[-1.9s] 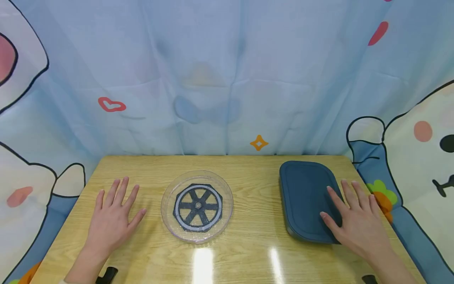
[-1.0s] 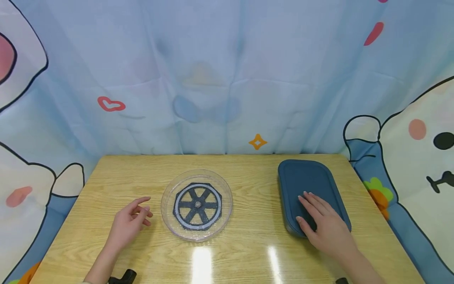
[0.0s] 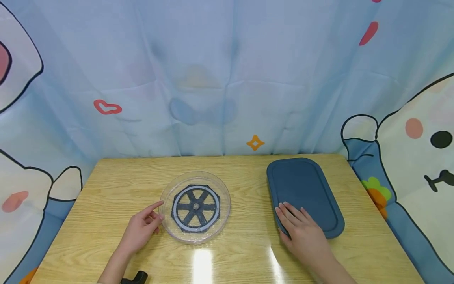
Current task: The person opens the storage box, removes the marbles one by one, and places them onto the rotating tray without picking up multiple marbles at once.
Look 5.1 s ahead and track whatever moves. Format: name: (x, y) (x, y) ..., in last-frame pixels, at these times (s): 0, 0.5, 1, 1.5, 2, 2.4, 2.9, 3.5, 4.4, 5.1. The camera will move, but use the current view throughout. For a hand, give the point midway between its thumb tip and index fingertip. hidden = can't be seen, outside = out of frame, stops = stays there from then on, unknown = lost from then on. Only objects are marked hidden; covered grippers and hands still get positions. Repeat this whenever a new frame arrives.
dark blue storage box: (304, 203) (300, 203) (300, 203) (294, 207) (288, 209) stops
dark blue box lid: (305, 197) (302, 197) (300, 197) (295, 202) (288, 204) (288, 204) (290, 202) (299, 188) (337, 193) (336, 205)
right hand: (289, 219) (286, 221) (288, 220) (282, 225) (276, 229) (276, 229) (280, 222) (313, 201) (387, 191) (384, 219)

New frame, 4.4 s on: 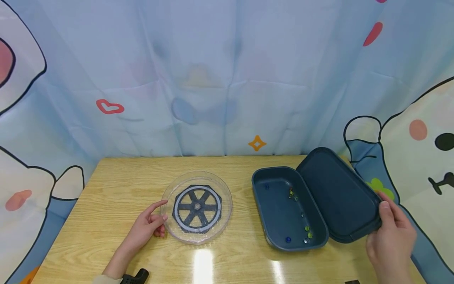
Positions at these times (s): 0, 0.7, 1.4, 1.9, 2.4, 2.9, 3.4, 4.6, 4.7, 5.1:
dark blue box lid: (339, 195) (338, 206) stops
right hand: (390, 193) (387, 222) (383, 223) (352, 201) (312, 182) (296, 177) (294, 176) (279, 189) stops

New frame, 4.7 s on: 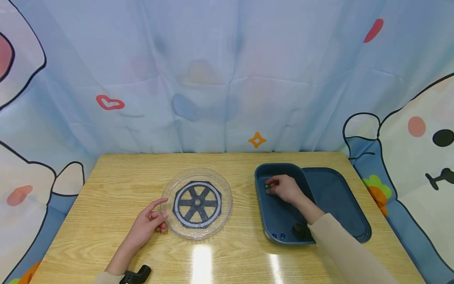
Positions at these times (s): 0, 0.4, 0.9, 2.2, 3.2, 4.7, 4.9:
green glass marble: (267, 187) (264, 187) (265, 181) (223, 187) (196, 236) stops
right hand: (278, 187) (275, 185) (276, 180) (234, 186) (227, 195) (278, 176) (274, 178)

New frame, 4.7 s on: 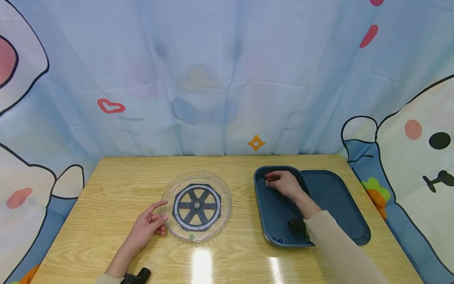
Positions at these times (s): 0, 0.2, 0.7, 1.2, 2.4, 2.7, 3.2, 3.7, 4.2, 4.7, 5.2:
yellow-green glass marble: (266, 181) (263, 184) (261, 185) (262, 182) (220, 188) (209, 199) (207, 203) (206, 232) stops
amber-streaked glass marble: hidden hidden hidden hidden (293, 190) (293, 190) (293, 190) (293, 190) (280, 188) (271, 187) (265, 186)
right hand: (277, 178) (273, 181) (271, 183) (272, 180) (231, 188) (220, 199) (217, 202) (245, 181) (290, 169) (292, 178) (277, 184)

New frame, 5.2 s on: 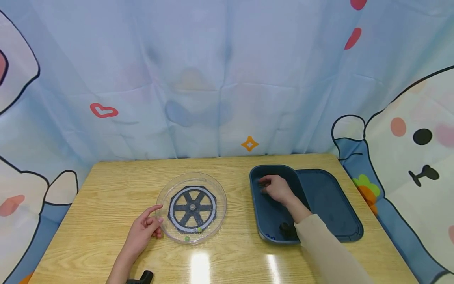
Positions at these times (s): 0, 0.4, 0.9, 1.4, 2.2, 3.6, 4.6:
amber-streaked glass marble: (260, 185) (257, 186) (258, 183) (254, 175) (213, 198) (199, 230) (199, 230)
right hand: (271, 184) (267, 186) (269, 182) (265, 174) (225, 197) (278, 181) (298, 214)

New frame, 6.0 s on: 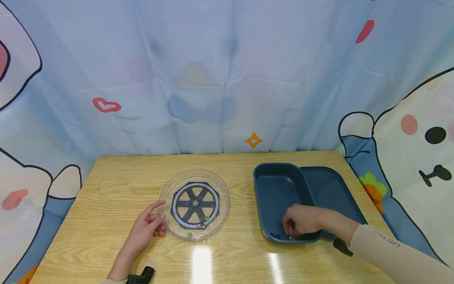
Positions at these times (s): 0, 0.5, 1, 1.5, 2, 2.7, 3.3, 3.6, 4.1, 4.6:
clear white-streaked marble: (290, 237) (293, 227) (271, 206) (235, 202) (207, 208) hidden hidden (213, 215) stops
right hand: (301, 233) (306, 223) (282, 206) (248, 201) (221, 208) (241, 190) (280, 201) (295, 215) (309, 219) (310, 222)

